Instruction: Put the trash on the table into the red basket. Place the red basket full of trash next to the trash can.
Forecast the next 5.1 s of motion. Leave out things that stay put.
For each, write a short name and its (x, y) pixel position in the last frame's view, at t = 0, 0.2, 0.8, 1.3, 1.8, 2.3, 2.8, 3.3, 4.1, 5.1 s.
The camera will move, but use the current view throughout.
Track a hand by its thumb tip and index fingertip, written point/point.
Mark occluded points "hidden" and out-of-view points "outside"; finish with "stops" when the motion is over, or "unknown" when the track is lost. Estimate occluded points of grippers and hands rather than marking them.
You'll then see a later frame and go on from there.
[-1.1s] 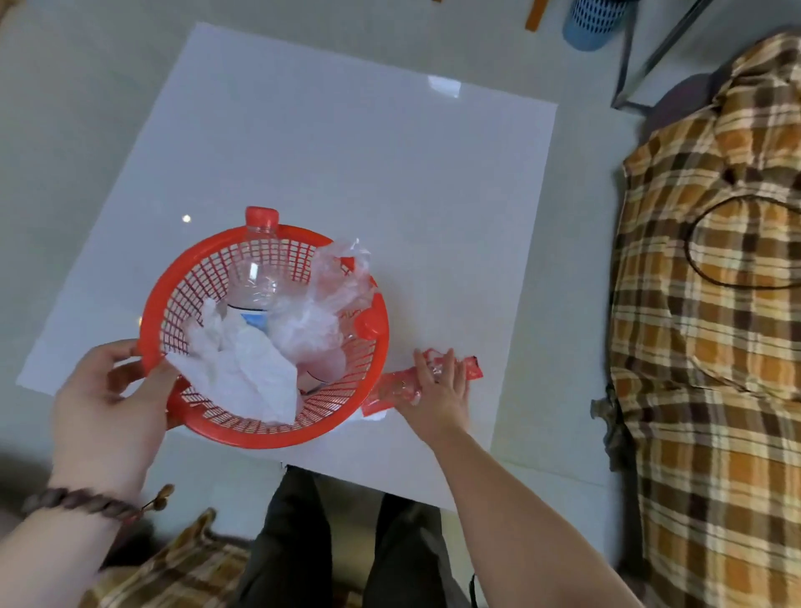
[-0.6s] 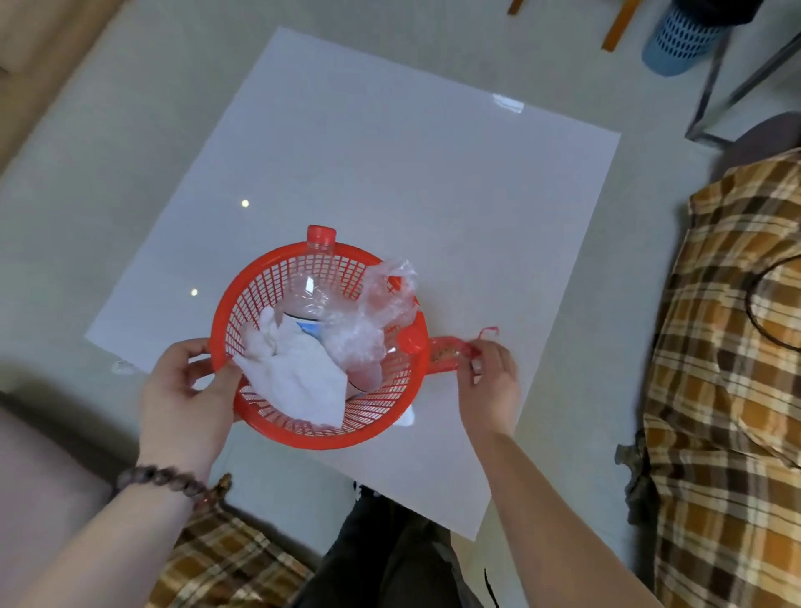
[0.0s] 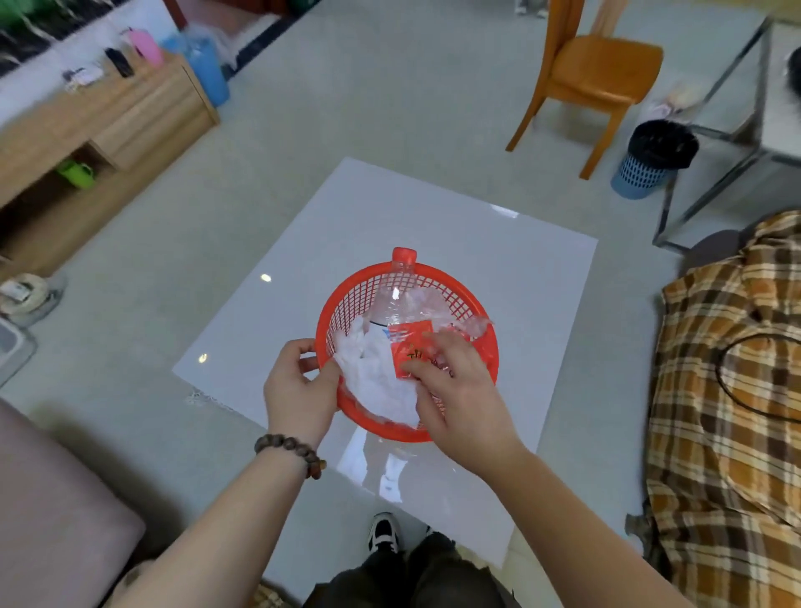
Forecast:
red plastic basket: (405, 351) (404, 364) (417, 356) (496, 375) (645, 449) outside outside outside (771, 128) (639, 204)
red snack wrapper: (418, 350) (405, 365) (426, 394) (533, 442) (643, 513) outside outside outside (780, 151) (646, 218)
left hand: (333, 356)/(329, 347) (331, 368)/(326, 361) (345, 364)/(336, 356) (421, 362)/(414, 350) (559, 413)/(557, 405) (783, 451)/(763, 434) (784, 382)/(769, 372) (744, 218)/(743, 214) (728, 121)/(716, 123) (612, 200)/(606, 201)
right hand: (421, 384)/(405, 364) (393, 407)/(382, 370) (410, 435)/(408, 392) (568, 396)/(617, 356) (718, 490)/(776, 462) outside outside outside outside (658, 215)/(669, 200)

